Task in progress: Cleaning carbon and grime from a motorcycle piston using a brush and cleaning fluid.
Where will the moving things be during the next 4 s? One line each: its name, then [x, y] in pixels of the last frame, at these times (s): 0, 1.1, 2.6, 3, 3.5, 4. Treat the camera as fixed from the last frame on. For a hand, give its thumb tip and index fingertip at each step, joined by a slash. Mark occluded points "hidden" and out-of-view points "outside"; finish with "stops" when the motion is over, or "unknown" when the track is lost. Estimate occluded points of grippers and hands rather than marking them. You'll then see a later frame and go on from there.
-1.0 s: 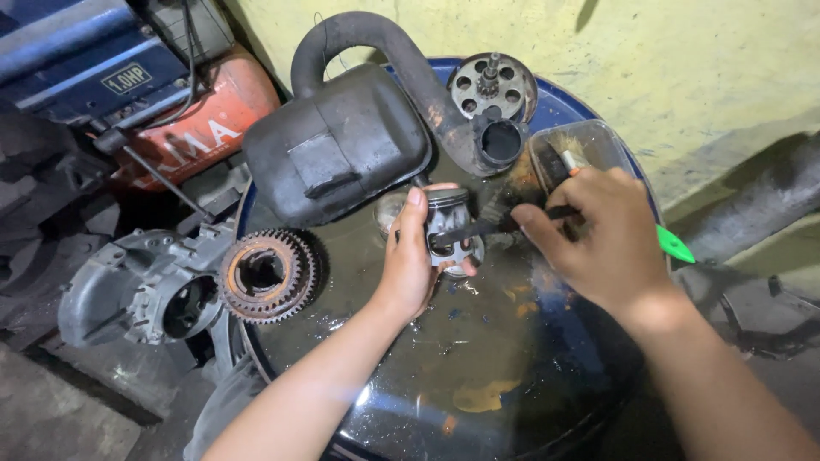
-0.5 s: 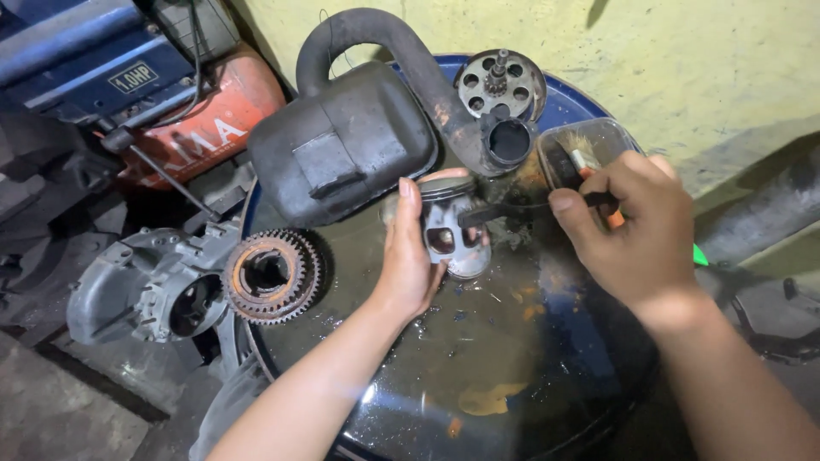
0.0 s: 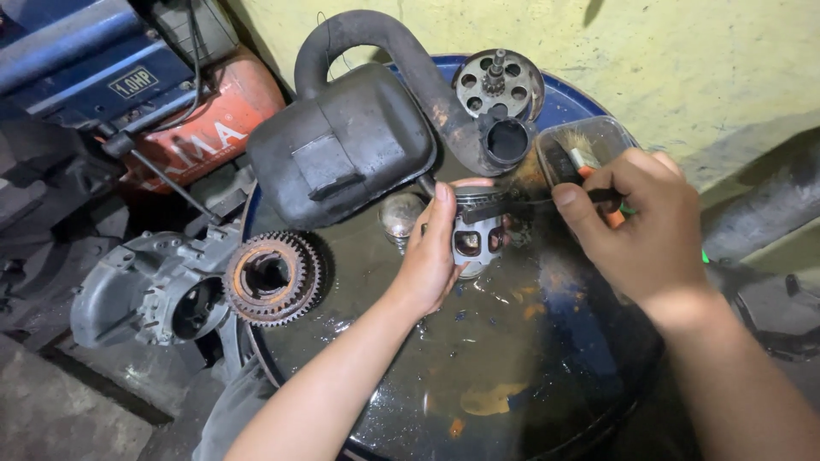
silver motorcycle piston: [477, 230] [465, 235] [461, 239] [456, 237] [454, 238] [450, 242]
black-handled cleaning brush: [537, 205] [539, 219] [534, 213] [534, 213] [528, 227] [527, 227]
left hand: [443, 186]/[493, 187] [430, 200]/[476, 194] [433, 215]/[470, 198] [416, 214]/[455, 194] [407, 207]/[453, 193] [404, 209]/[453, 197]
right hand: [561, 189]/[596, 213] [560, 207]/[598, 221] [552, 204]/[588, 219] [550, 202]/[586, 218] [552, 223]/[590, 234] [551, 218]/[582, 240]

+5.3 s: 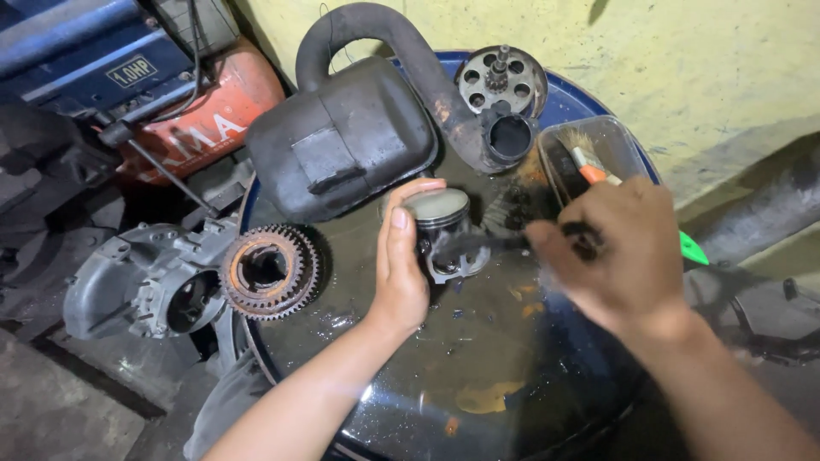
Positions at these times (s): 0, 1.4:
left hand: [398, 211]/[438, 189] [415, 199]/[453, 200]

